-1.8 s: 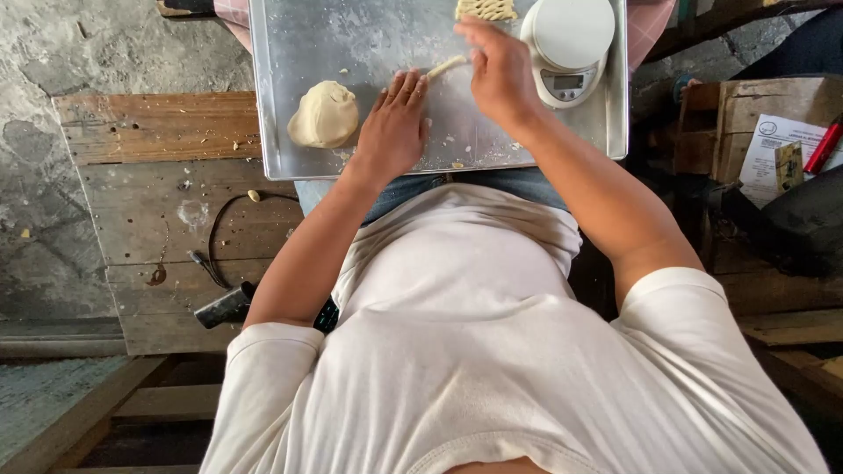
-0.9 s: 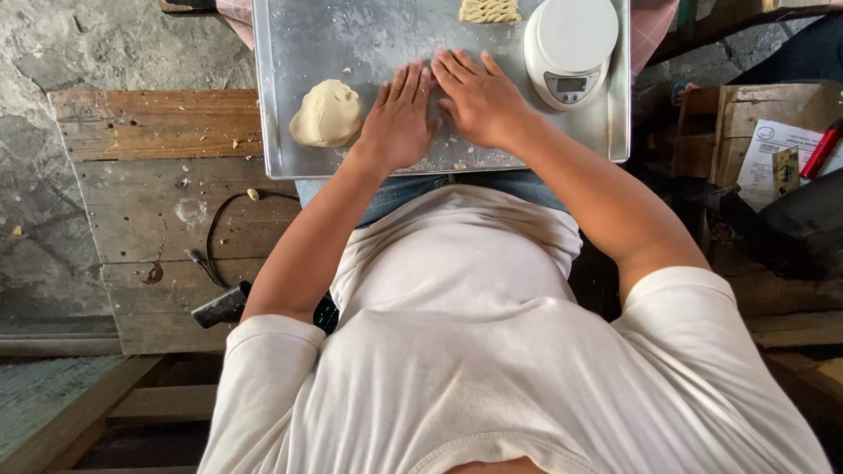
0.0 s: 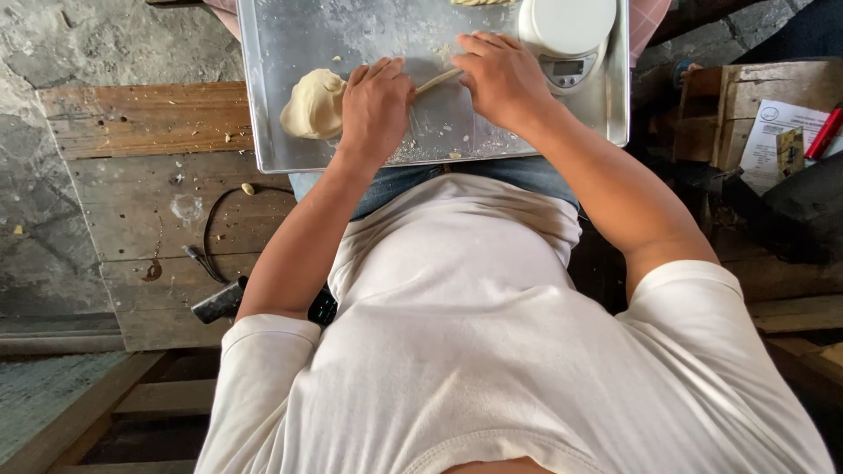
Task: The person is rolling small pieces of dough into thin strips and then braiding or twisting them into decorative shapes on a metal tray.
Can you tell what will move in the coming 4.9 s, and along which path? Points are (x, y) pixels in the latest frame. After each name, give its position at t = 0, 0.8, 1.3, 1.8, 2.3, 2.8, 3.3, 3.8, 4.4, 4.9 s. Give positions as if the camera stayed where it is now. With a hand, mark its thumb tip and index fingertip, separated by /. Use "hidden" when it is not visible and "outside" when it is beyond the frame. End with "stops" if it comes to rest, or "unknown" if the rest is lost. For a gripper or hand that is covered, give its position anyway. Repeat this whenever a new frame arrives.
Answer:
left hand: (401, 91)/(407, 97) (435, 94)/(423, 55) (421, 103)/(417, 62) (422, 119)/(413, 80) (430, 105)/(426, 64) (427, 100)/(424, 57) (426, 111)/(413, 67) (423, 117)/(407, 77) (389, 104)/(388, 71) (383, 91)/(389, 96)
right hand: (464, 78)/(453, 60) (446, 97)/(432, 50) (437, 101)/(439, 54) (450, 114)/(452, 68) (453, 111)/(434, 58) (443, 97)/(444, 53) (449, 107)/(453, 63) (459, 118)/(462, 76) (498, 102)/(490, 70) (492, 85)/(489, 88)

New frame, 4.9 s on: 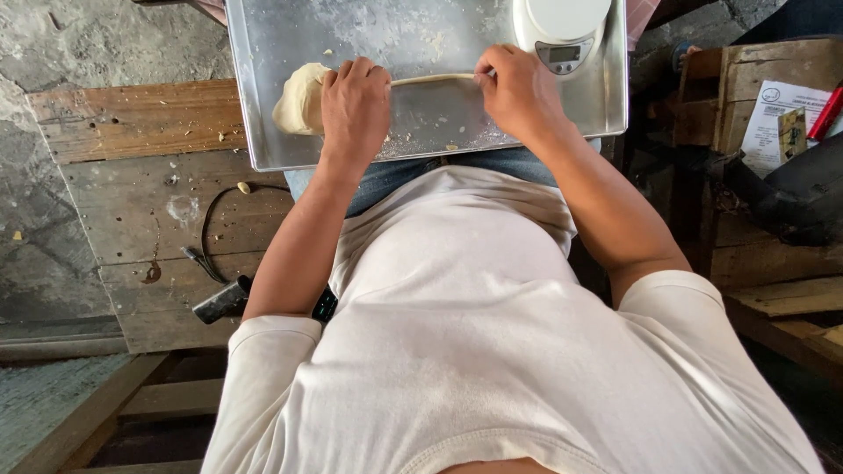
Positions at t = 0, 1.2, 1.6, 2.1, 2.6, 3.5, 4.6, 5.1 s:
thin dough strip: (433, 78) (442, 103) (442, 106) (442, 105) (445, 114) (445, 118) hidden hidden
left hand: (377, 85)/(383, 90) (432, 84)/(438, 83) (422, 111)/(424, 110) (424, 108)/(428, 93) (427, 118)/(423, 122) (424, 126)/(423, 128) unknown
right hand: (487, 76)/(483, 79) (457, 111)/(450, 111) (458, 104)/(459, 107) (462, 92)/(486, 119) (458, 96)/(487, 124) (465, 116)/(455, 108) unknown

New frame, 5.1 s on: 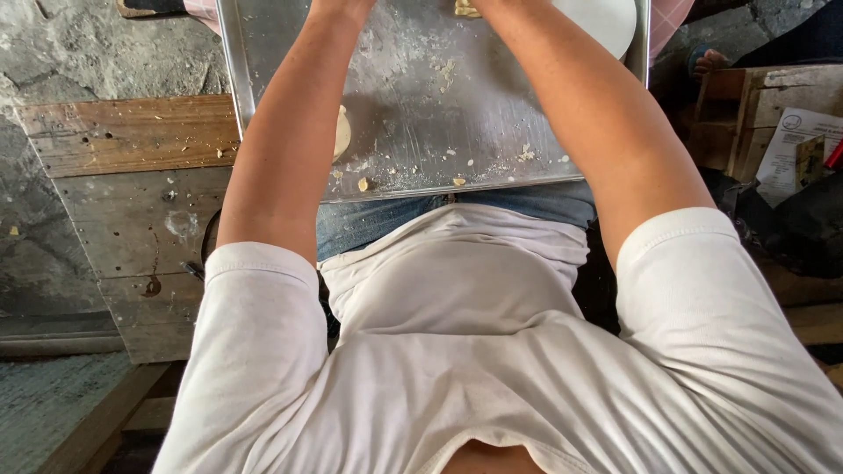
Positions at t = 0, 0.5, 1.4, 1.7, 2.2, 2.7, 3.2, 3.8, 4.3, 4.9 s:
large dough lump: (341, 130) (341, 130) (334, 148) (306, 172) (345, 198) (341, 165) (335, 171) (341, 149) (306, 146) (331, 127)

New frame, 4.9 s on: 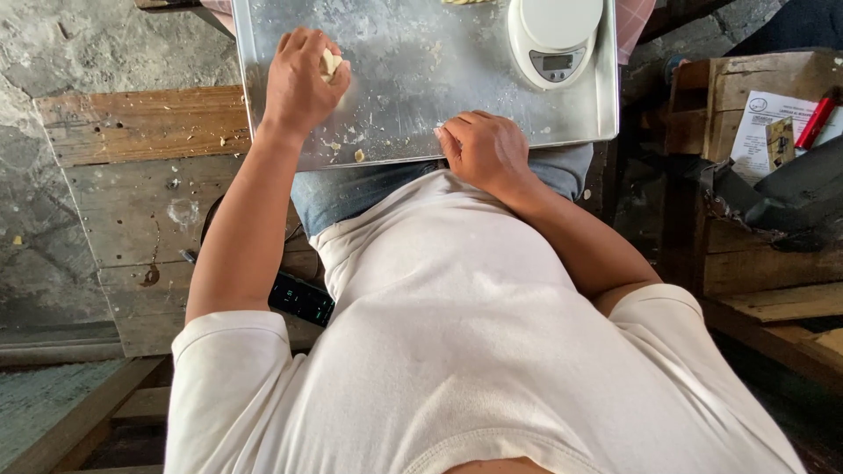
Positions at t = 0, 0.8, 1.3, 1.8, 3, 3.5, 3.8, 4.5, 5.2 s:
large dough lump: (325, 66) (334, 82) (349, 86) (302, 15) (318, 37) (361, 80) (357, 67) (334, 72) (337, 79)
left hand: (344, 62)/(332, 55) (346, 63)/(332, 85) (374, 80)/(351, 91) outside/(303, 5) (344, 17)/outside (383, 88)/(376, 65) (380, 58)/(360, 70) (348, 82)/(333, 50) (340, 77)/(340, 69)
right hand: (443, 129)/(460, 147) (444, 126)/(457, 145) (443, 127)/(463, 148) (444, 129)/(459, 148) (444, 127)/(460, 146) (444, 129)/(462, 149) (444, 130)/(461, 149) (438, 131)/(448, 141) (351, 73)/(349, 71)

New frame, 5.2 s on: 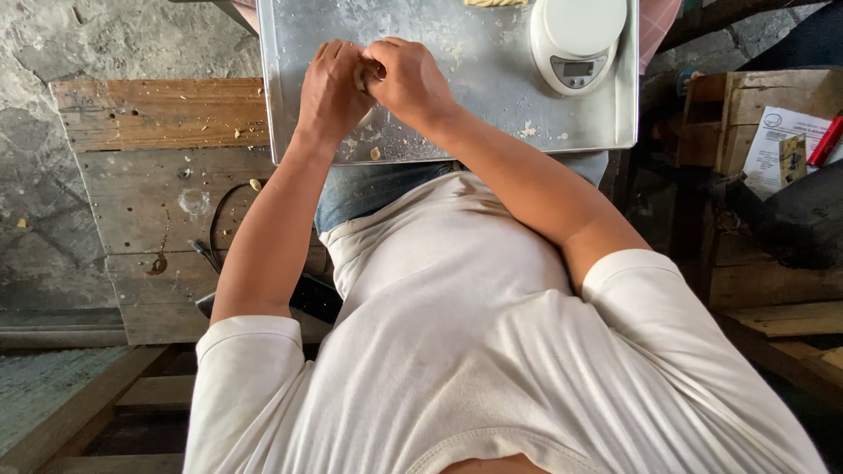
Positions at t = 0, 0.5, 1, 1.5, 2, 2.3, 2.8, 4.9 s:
large dough lump: (358, 76) (361, 75) (355, 75) (308, 60) (329, 72) (332, 70) stops
small dough piece: hidden hidden (380, 76) (458, 97) (479, 101) (469, 98) (465, 105) hidden
left hand: (360, 75)/(361, 67) (372, 80)/(361, 72) (364, 79)/(357, 68) (321, 56)/(303, 41) (356, 73)/(306, 2) (349, 84)/(333, 45) (347, 74)/(341, 47) (349, 57)/(332, 41)
right hand: (373, 72)/(371, 69) (391, 76)/(386, 84) (391, 82)/(396, 87) (461, 90)/(456, 91) (480, 95)/(475, 91) (464, 111)/(460, 86) (463, 106)/(454, 99) unknown

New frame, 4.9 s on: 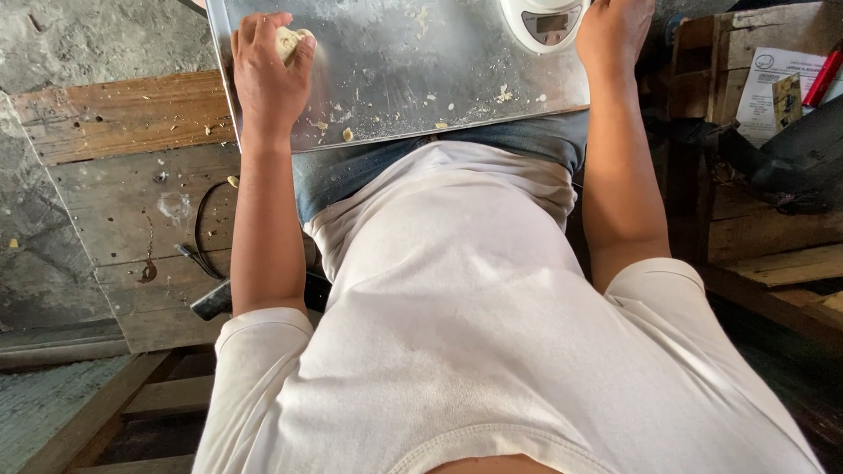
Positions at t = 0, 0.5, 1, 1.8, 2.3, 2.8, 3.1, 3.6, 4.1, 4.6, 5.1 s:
large dough lump: (290, 46) (292, 47) (291, 46) (276, 61) stops
left hand: (306, 35)/(287, 18) (307, 38)/(289, 22) (308, 38)/(286, 19) (421, 70)/(420, 57) (416, 65)/(420, 60) (414, 64)/(422, 63) (422, 69)/(425, 48) (423, 68)/(426, 50) (415, 64)/(422, 59) (418, 67)/(423, 61) (429, 71)/(424, 50)

